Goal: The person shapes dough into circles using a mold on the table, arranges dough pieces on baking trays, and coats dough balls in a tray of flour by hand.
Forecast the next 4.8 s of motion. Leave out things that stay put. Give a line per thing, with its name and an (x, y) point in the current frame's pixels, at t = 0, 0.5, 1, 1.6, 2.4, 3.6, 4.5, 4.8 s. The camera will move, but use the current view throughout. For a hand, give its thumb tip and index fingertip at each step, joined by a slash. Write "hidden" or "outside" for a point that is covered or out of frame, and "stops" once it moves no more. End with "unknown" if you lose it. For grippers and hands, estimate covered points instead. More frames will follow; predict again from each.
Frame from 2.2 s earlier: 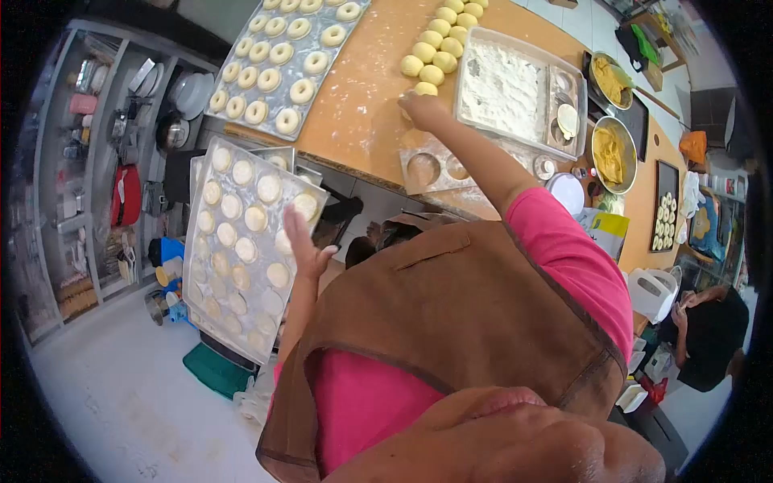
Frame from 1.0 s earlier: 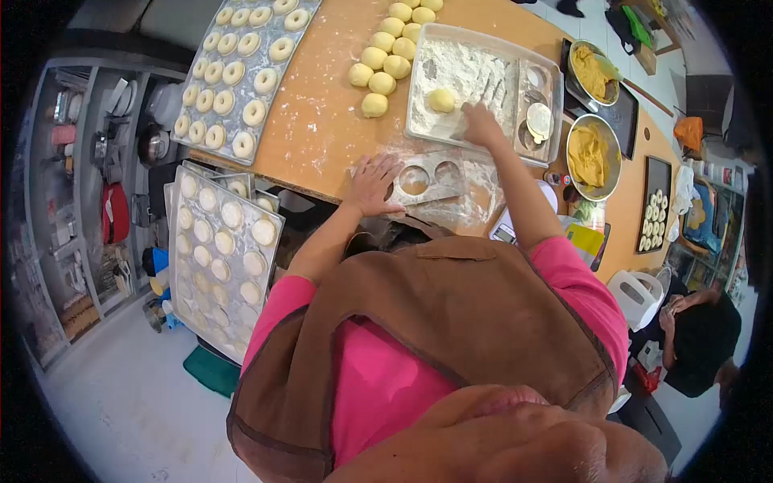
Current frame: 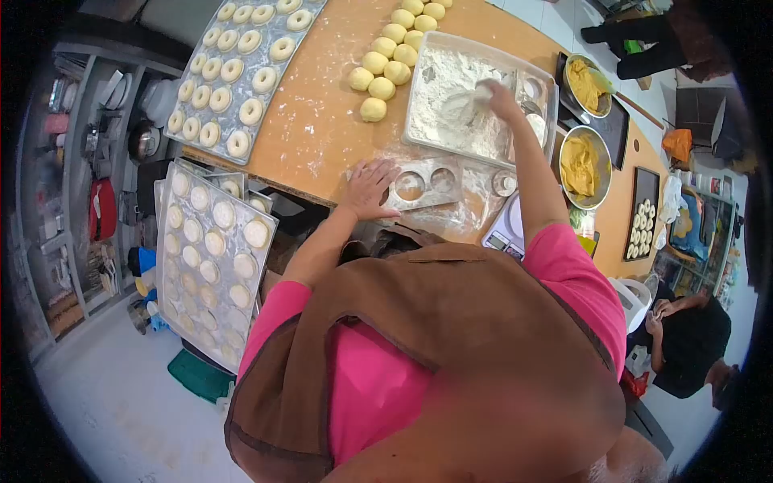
dough ball: (483, 93) (494, 69) (502, 73) stops
dough ball: (373, 110) (373, 110) (381, 89) (381, 85) (446, 96) (490, 92) (496, 92) (496, 92)
dough ball: (382, 89) (382, 89) (382, 89) (382, 89) (382, 89) (382, 89) (382, 88) (401, 75)
right hand: (472, 107)/(475, 86) (489, 79)/(491, 58) (372, 114)/(361, 113) (368, 118)/(354, 103) (436, 140)/(446, 122) (492, 98)/(484, 80) (382, 97)/(367, 89) (403, 88)/(398, 62)

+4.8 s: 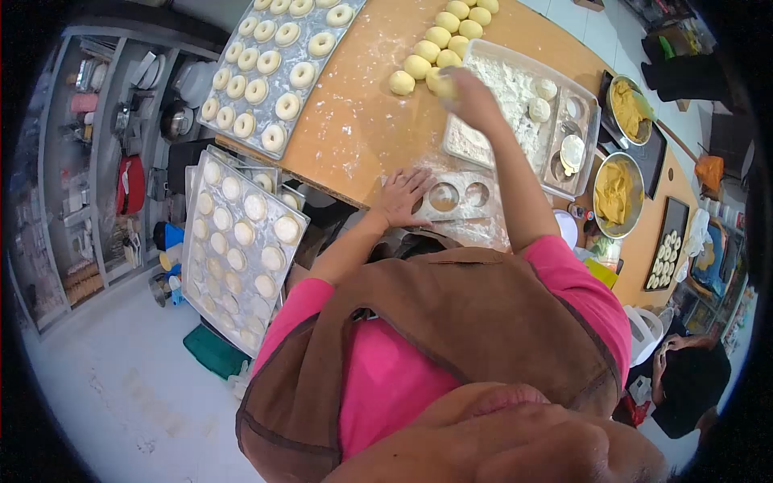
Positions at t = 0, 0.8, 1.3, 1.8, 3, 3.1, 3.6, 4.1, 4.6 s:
dough ball: (444, 87) (486, 92) (482, 98) (527, 130) hidden hidden (529, 133) stops
dough ball: (401, 83) (401, 83) (401, 83) (401, 83) (490, 85) (492, 98) (492, 99) (513, 92) (528, 82)
right hand: (445, 100)/(442, 73) (472, 119)/(475, 109) (480, 107)/(473, 94) (516, 118)/(515, 100) (486, 96)/(488, 72) (493, 107)/(497, 82) (457, 142)/(455, 119) (505, 88)/(510, 81) (516, 88)/(516, 72)

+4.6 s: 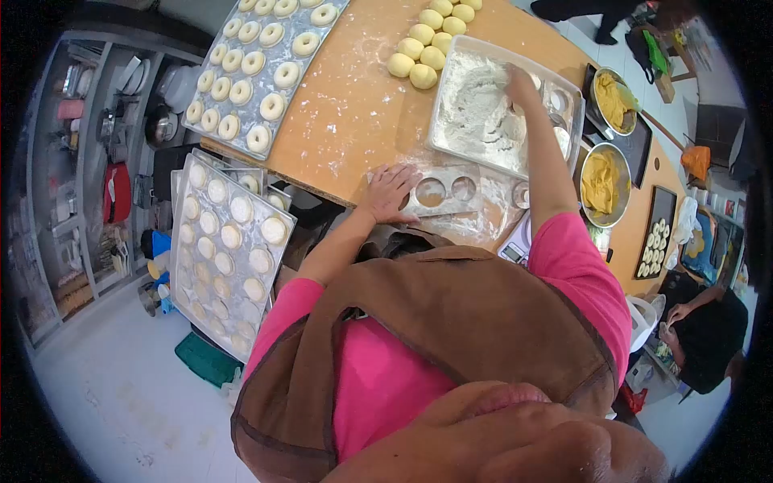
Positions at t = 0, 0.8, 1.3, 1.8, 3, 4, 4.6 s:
dough ball: (401, 65) (395, 64) (395, 58) (476, 106) (472, 128) (494, 98) (494, 98)
dough ball: (423, 76) (423, 76) (423, 76) (423, 76) (423, 76) (418, 74) (457, 110)
right hand: (500, 82)/(500, 67) (408, 73)/(391, 63) (391, 64)/(378, 46) (478, 124)/(478, 96) (472, 135)/(464, 124) (415, 76)/(409, 71) (468, 126)/(471, 100)

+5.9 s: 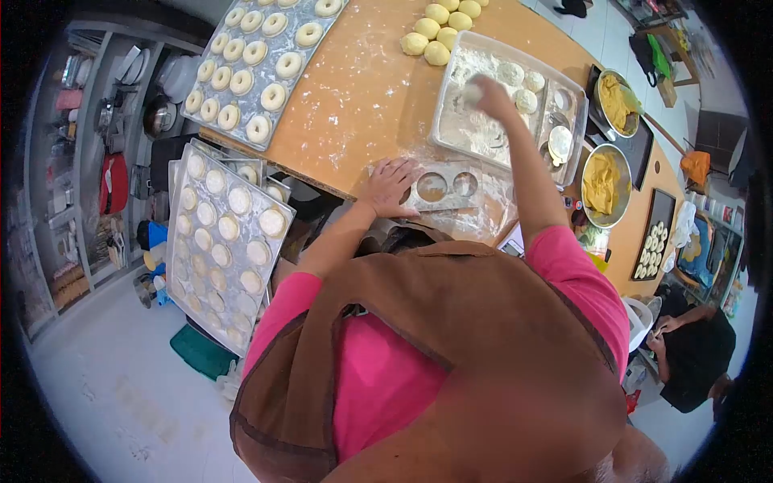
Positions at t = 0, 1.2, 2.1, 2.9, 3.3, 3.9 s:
dough ball: (473, 92) (485, 64) stops
dough ball: (414, 45) (414, 32) (468, 108) (467, 109) (468, 82) hidden
right hand: (469, 104)/(470, 84) (413, 41)/(403, 30) (485, 140)/(490, 133) (472, 113)/(470, 107) (467, 101)/(464, 86) (429, 31)/(418, 24)

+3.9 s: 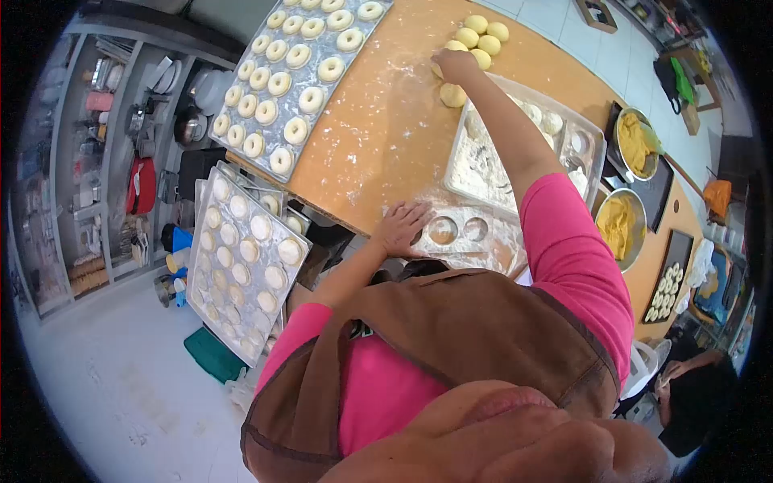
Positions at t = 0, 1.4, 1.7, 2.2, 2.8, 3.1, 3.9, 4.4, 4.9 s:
dough ball: (442, 65) (494, 154) (493, 152) (476, 162) (468, 154) stops
dough ball: (455, 50) (455, 50) (455, 50) (455, 50) (452, 52) (453, 53) (499, 154) (496, 159) (496, 159)
right hand: (447, 70)/(437, 62) (460, 179)/(463, 166) (506, 146)/(505, 136) (477, 168)/(474, 151) (459, 52)/(446, 43) (455, 51)/(444, 43) (500, 162)/(500, 143) (462, 182)/(460, 174) (509, 148)/(511, 141)

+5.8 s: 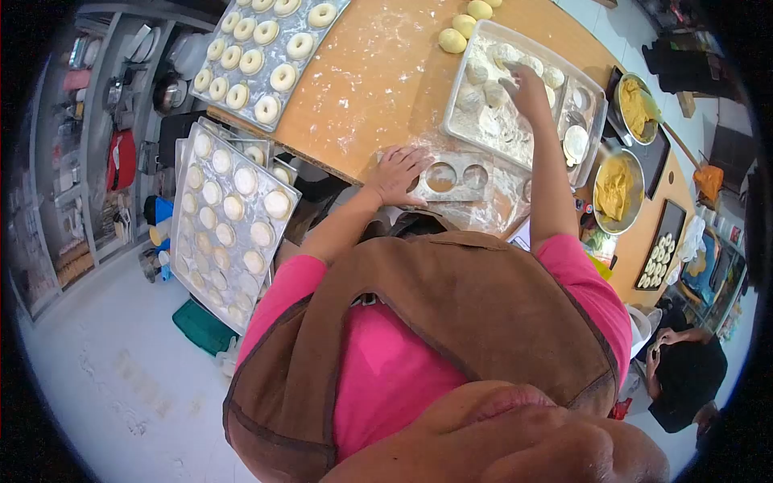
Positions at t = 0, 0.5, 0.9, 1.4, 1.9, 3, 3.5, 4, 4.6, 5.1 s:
dough ball: outside outside outside (481, 45) (496, 124) (526, 129) (531, 146) stops
right hand: (502, 81)/(508, 68) outside outside outside (504, 134)/(507, 118) (525, 127)/(525, 122) (524, 153)/(523, 133) (516, 37)/(513, 22) outside unknown

